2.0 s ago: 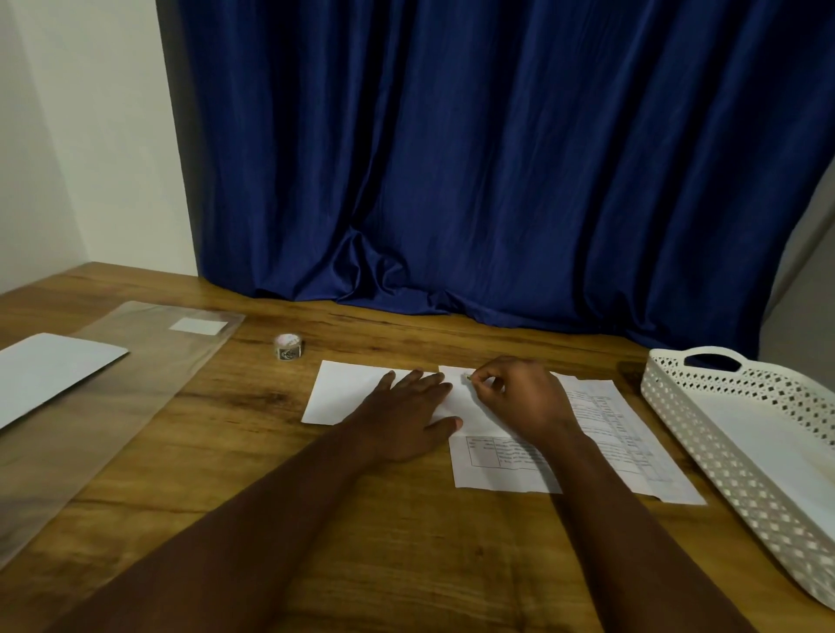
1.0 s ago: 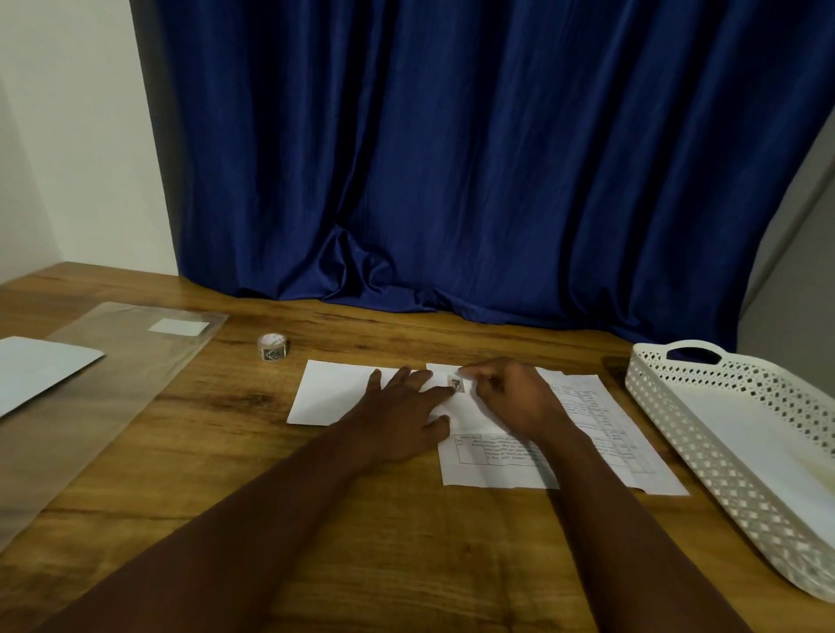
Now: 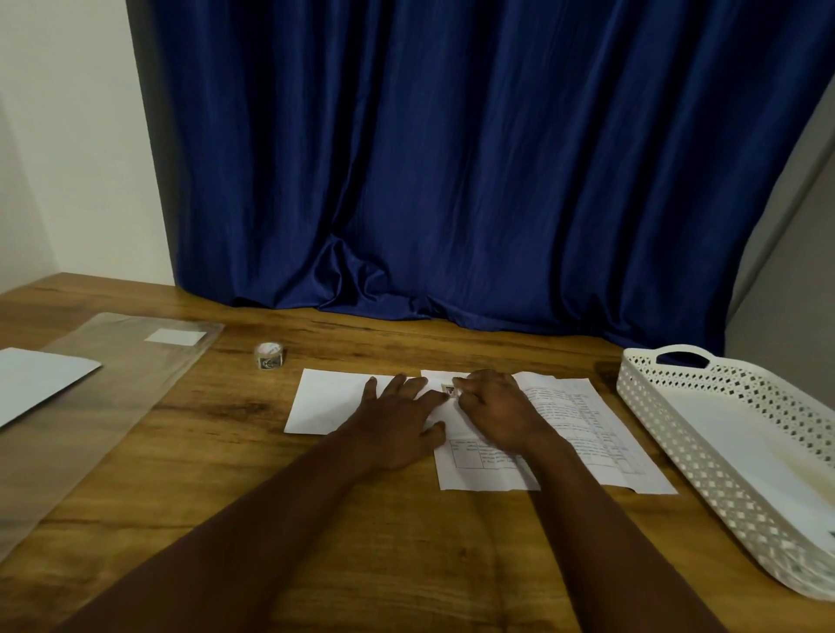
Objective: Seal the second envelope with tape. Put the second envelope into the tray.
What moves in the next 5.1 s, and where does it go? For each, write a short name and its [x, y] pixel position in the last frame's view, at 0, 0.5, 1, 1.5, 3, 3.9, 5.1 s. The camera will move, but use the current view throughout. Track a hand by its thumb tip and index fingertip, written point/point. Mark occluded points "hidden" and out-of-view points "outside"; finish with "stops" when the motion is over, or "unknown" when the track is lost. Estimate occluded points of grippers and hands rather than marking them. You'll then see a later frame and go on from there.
small printed stamp sticker: [449, 390] [448, 392] [448, 391] [448, 390] hidden outside [834, 521]
white envelope with stamp: [390, 403] [390, 403] [390, 403] [390, 403] [428, 403] [784, 373] [764, 460]
left hand: [445, 426]/[445, 388] [446, 426]/[442, 379] [447, 419]/[438, 379] [406, 392]/[385, 345] [434, 399]/[425, 336] [477, 455]/[469, 409] [457, 446]/[451, 399]
right hand: [461, 392]/[456, 383] [450, 388]/[460, 370] [444, 402]/[448, 372] [524, 353]/[525, 328] [453, 377]/[461, 374] outside [580, 364]/[582, 354]

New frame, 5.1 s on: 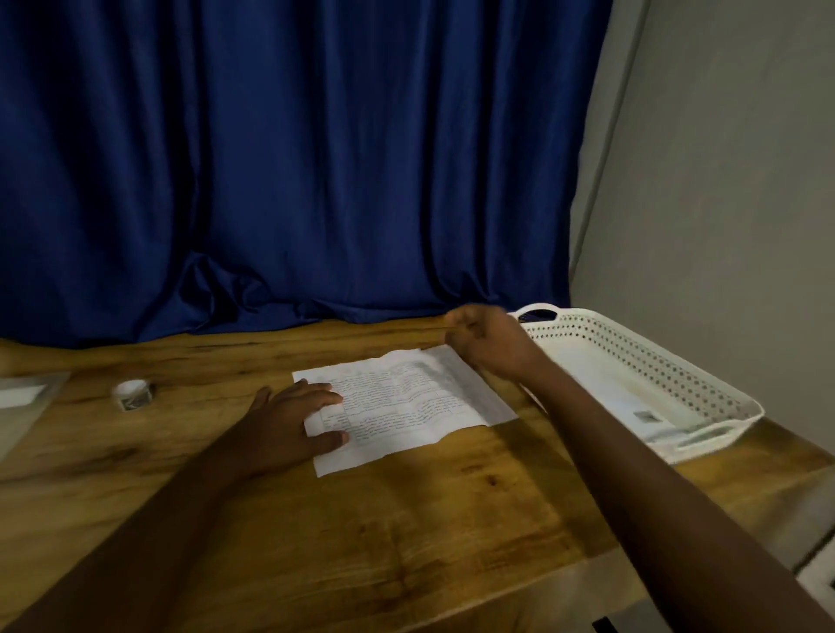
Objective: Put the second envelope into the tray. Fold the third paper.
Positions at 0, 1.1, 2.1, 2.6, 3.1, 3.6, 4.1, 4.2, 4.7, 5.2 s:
handwritten paper sheet: [395, 402] [342, 396] [347, 400] [357, 386] [343, 380] [315, 393] [310, 404] [311, 405] [311, 405] [303, 358]
left hand: [350, 437]/[342, 394] [325, 410]/[289, 373] [325, 419]/[311, 373] [361, 427]/[365, 399] [360, 426]/[371, 398] [327, 410]/[334, 379] [281, 373]/[274, 354] [297, 391]/[285, 361] [304, 399]/[289, 371] [291, 347]/[262, 343]
right hand: [444, 337]/[446, 328] [378, 362]/[386, 342] [401, 376]/[441, 353] [420, 352]/[432, 347] [380, 345]/[372, 342] [355, 333]/[338, 356] [348, 353]/[337, 370] [351, 351]/[341, 367] [336, 373]/[357, 377] [346, 349]/[340, 336]

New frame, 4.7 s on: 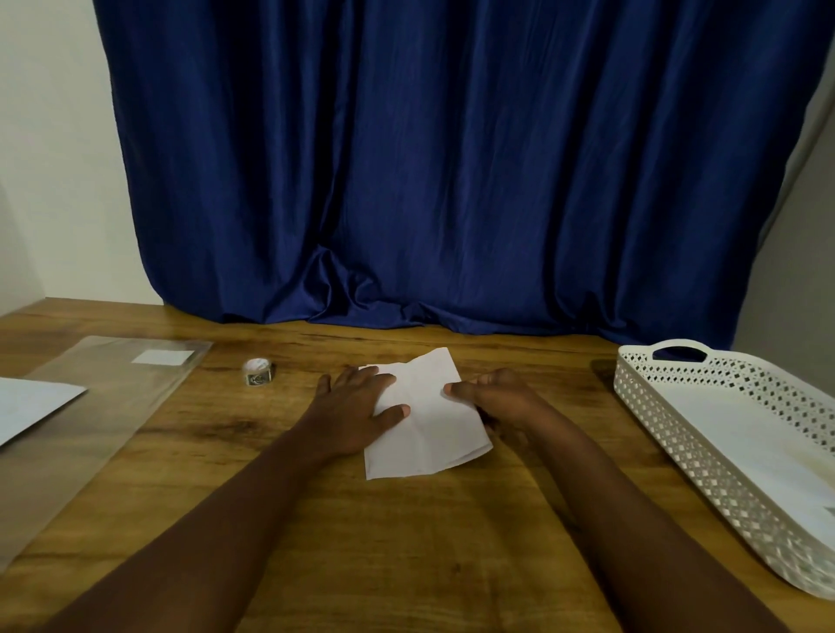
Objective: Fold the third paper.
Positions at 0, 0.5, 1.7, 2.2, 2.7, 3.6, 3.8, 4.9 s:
handwritten paper sheet: [421, 416] [424, 369] [443, 384] [426, 376] [403, 359] [436, 389] [426, 376] [423, 361]
left hand: [406, 404]/[393, 373] [403, 350]/[374, 341] [417, 368]/[405, 350] [430, 371]/[424, 357] [405, 358]/[404, 341] [447, 389]/[440, 374] [434, 377]/[429, 362] [423, 387]/[412, 367]
right hand: [442, 383]/[461, 391] [456, 361]/[452, 346] [439, 360]/[437, 343] [439, 357]/[431, 337] [457, 331]/[452, 332] [458, 330]/[446, 336] [439, 342]/[430, 343] [432, 362]/[425, 355]

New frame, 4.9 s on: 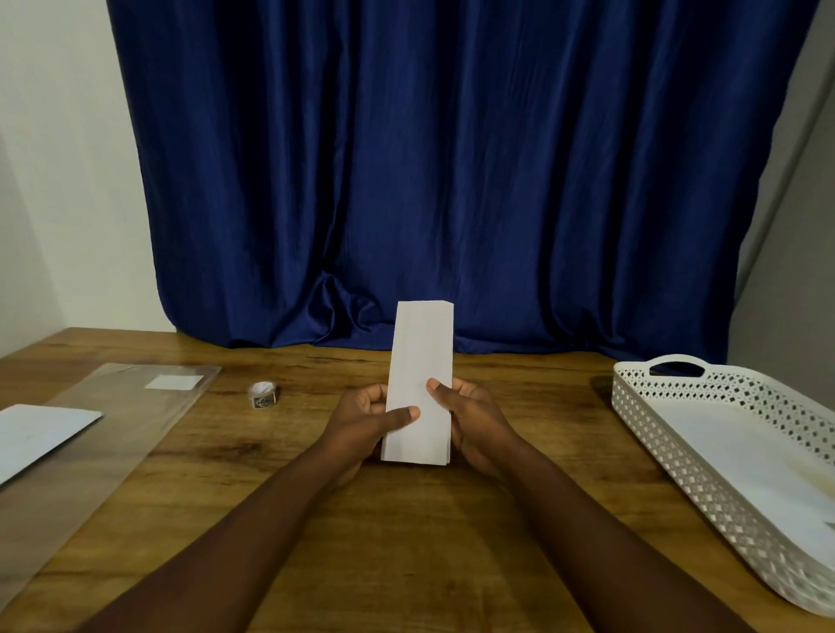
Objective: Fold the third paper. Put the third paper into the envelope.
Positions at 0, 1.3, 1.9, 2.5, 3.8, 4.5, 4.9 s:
handwritten paper sheet: [420, 382] [403, 434] [419, 420] [437, 425] [426, 377] [438, 352] [445, 351]
white envelope with yellow flap strip: [30, 433] outside outside [376, 296] [363, 363] [368, 369] [370, 366]
left hand: [420, 408]/[410, 389] outside outside [358, 322]/[367, 308] [378, 330]/[418, 354] [401, 343]/[411, 359] [397, 339]/[392, 357]
right hand: [428, 383]/[422, 377] [394, 413]/[397, 407] [411, 401]/[414, 389] [435, 375]/[425, 387] [434, 407]/[415, 393] [454, 408]/[442, 375] [446, 383]/[443, 363]

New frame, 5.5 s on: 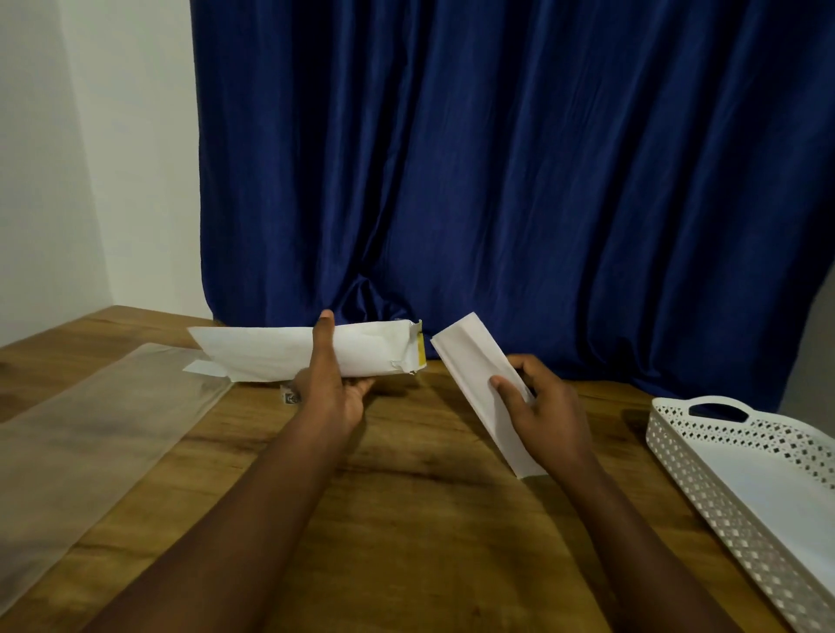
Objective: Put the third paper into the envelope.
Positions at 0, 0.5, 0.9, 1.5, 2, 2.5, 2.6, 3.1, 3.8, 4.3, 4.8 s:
handwritten paper sheet: [491, 392] [473, 398] [490, 418] [460, 392] hidden hidden hidden hidden hidden hidden hidden
white envelope with yellow flap strip: [313, 352] [340, 350] [382, 369] [344, 359] [388, 376] [392, 377] [402, 382] [387, 374] [452, 436] [441, 450] [425, 452]
left hand: [335, 314]/[323, 349] [366, 318]/[343, 350] [416, 345]/[370, 368] [373, 326]/[343, 361] [422, 345]/[394, 368] [426, 347]/[403, 370] [437, 354]/[414, 375] [414, 342]/[400, 367] [377, 363]/[361, 334] [507, 490]/[504, 445] [497, 483]/[492, 433]
right hand: [493, 378]/[499, 359] [485, 391]/[484, 373] [474, 400]/[487, 376] [497, 413]/[522, 424] [470, 408]/[469, 405] [474, 413]/[465, 391] [473, 414]/[470, 382] [451, 411]/[490, 351] [511, 412]/[525, 412] [536, 424]/[545, 447] [509, 438]/[528, 442]

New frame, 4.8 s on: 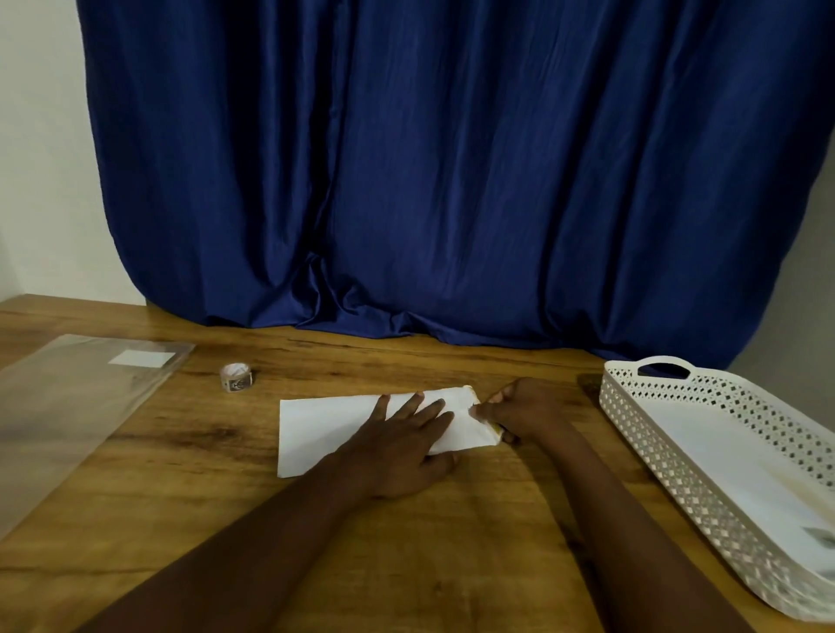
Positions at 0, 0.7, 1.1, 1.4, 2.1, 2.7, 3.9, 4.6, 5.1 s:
white envelope with yellow flap strip: [385, 429] [378, 424] [376, 423] [375, 423] [375, 423] [376, 422] [368, 399] [391, 436] [386, 442]
left hand: [458, 454]/[453, 406] [457, 456]/[465, 419] [453, 456]/[478, 429] [454, 457]/[475, 438] [455, 457]/[477, 438] [464, 451]/[475, 438] [425, 393]/[422, 390] [421, 410]/[413, 385] [419, 416]/[409, 394]
right hand: [469, 409]/[488, 412] [477, 428]/[470, 422] [476, 438]/[484, 419] [468, 430]/[482, 422] [470, 408]/[468, 410] [462, 406]/[456, 405] [459, 417]/[453, 415] [466, 391]/[474, 416] [464, 397]/[478, 397]

